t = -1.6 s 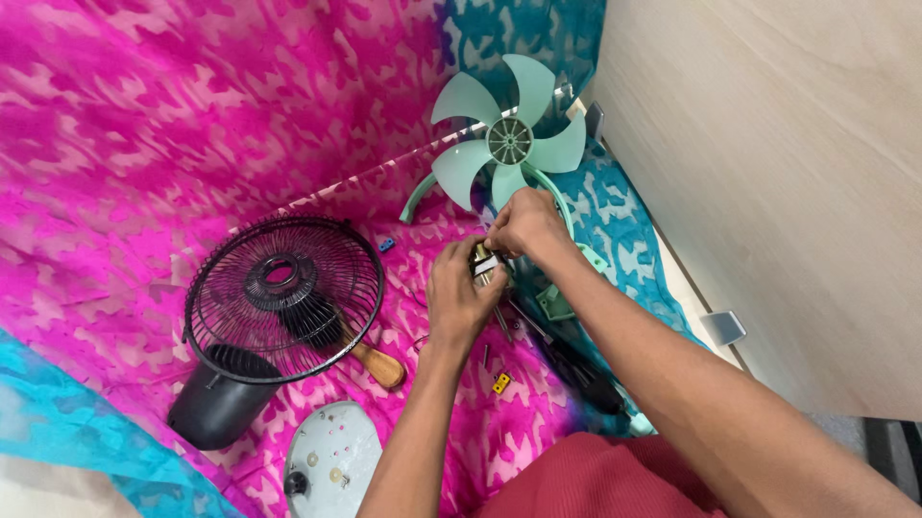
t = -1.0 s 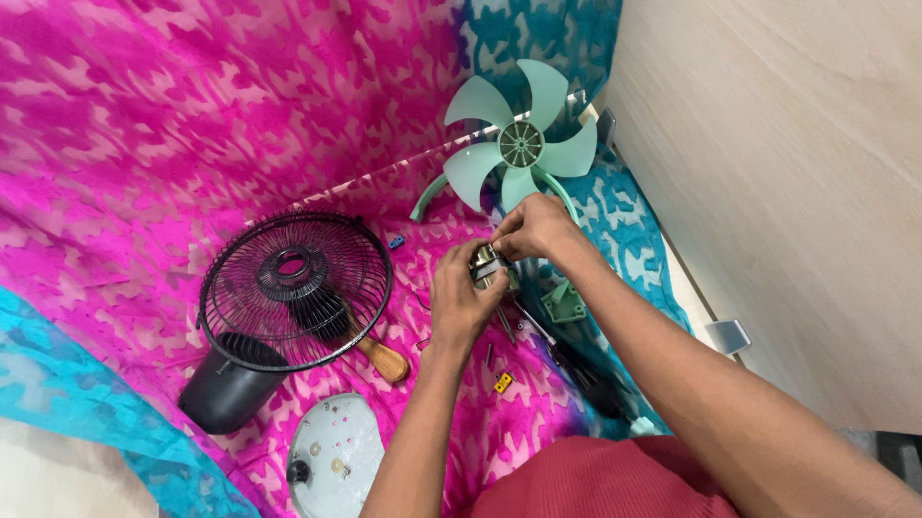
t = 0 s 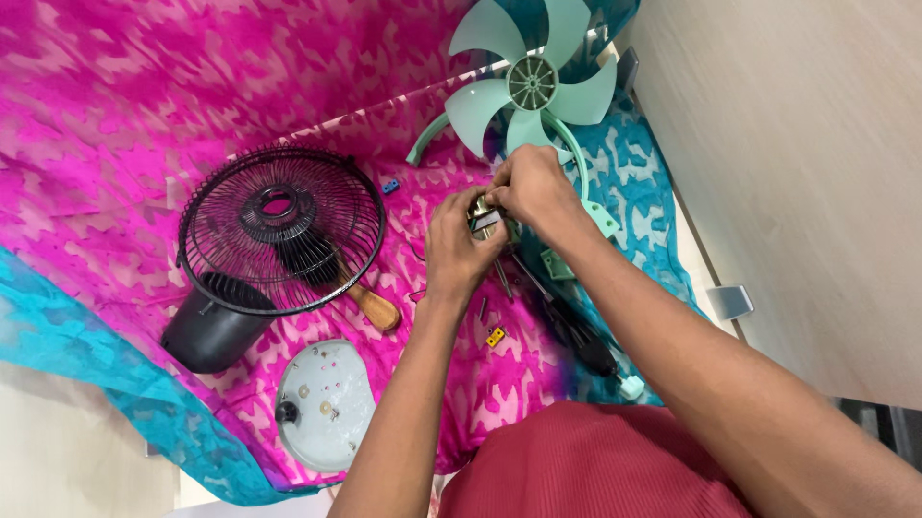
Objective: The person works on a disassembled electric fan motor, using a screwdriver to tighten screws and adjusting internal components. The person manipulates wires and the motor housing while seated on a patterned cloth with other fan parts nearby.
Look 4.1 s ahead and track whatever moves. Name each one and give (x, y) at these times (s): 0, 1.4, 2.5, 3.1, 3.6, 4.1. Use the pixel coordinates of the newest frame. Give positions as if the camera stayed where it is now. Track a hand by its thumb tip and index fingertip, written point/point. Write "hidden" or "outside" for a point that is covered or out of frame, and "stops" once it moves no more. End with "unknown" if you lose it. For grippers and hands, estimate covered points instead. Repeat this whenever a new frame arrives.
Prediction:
right hand: (491, 196)/(495, 188) (502, 197)/(502, 188) (496, 194)/(493, 183) (505, 195)/(495, 186) (496, 190)/(509, 153) (497, 191)/(509, 195)

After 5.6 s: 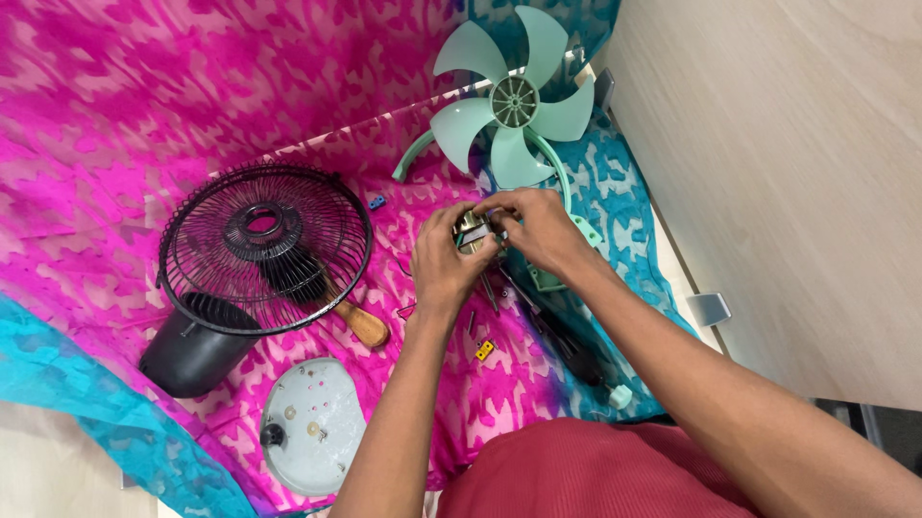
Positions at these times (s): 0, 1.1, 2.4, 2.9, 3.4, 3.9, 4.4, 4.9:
right hand: (493, 213)/(478, 205) (480, 214)/(480, 205) (481, 216)/(483, 212) (507, 228)/(487, 199) (502, 216)/(485, 203) (503, 211)/(484, 204) (487, 210)/(478, 207) (498, 212)/(486, 209)

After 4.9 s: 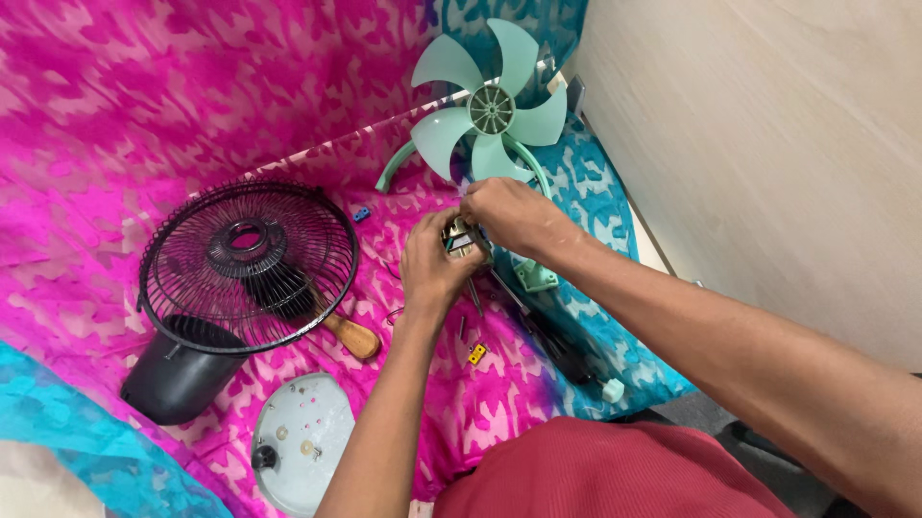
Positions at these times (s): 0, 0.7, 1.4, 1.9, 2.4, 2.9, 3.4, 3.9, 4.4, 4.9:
right hand: (481, 217)/(469, 215) (467, 221)/(464, 210) (462, 222)/(474, 209) (467, 225)/(469, 213) (485, 222)/(469, 215) (470, 208)/(465, 197) (462, 226)/(454, 215) (461, 229)/(453, 205) (466, 218)/(471, 200) (462, 223)/(460, 215)

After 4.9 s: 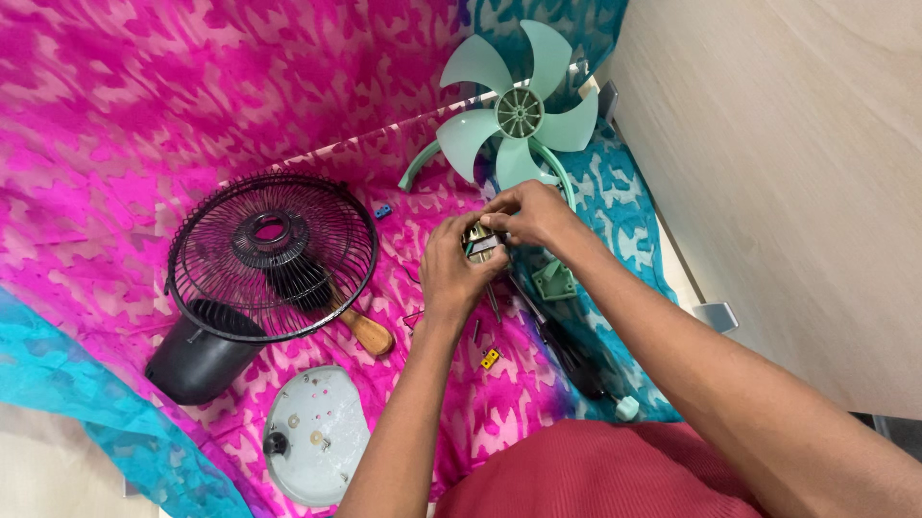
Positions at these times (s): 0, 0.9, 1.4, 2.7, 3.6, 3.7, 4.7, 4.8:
right hand: (485, 223)/(484, 214) (501, 220)/(486, 216) (493, 223)/(490, 222) (497, 227)/(494, 215) (493, 222)/(487, 211) (491, 220)/(485, 210) (487, 223)/(504, 215) (490, 225)/(510, 216)

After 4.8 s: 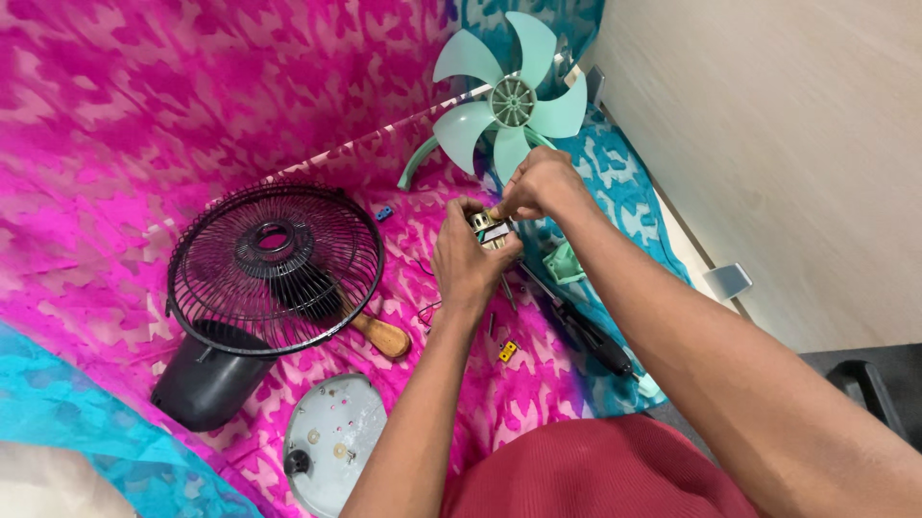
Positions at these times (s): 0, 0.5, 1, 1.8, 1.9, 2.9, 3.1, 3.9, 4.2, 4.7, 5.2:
left hand: (514, 237)/(476, 208) (503, 233)/(474, 203) (514, 238)/(476, 206) (498, 223)/(475, 205) (502, 228)/(476, 205) (512, 235)/(477, 210) stops
right hand: (497, 213)/(515, 202) (503, 199)/(506, 193) (499, 213)/(506, 202) (498, 210)/(497, 202) (498, 200)/(500, 196) (498, 216)/(521, 207) (499, 216)/(524, 209) (507, 212)/(504, 206) (512, 215)/(514, 214) (508, 213)/(522, 220) (506, 215)/(502, 209)

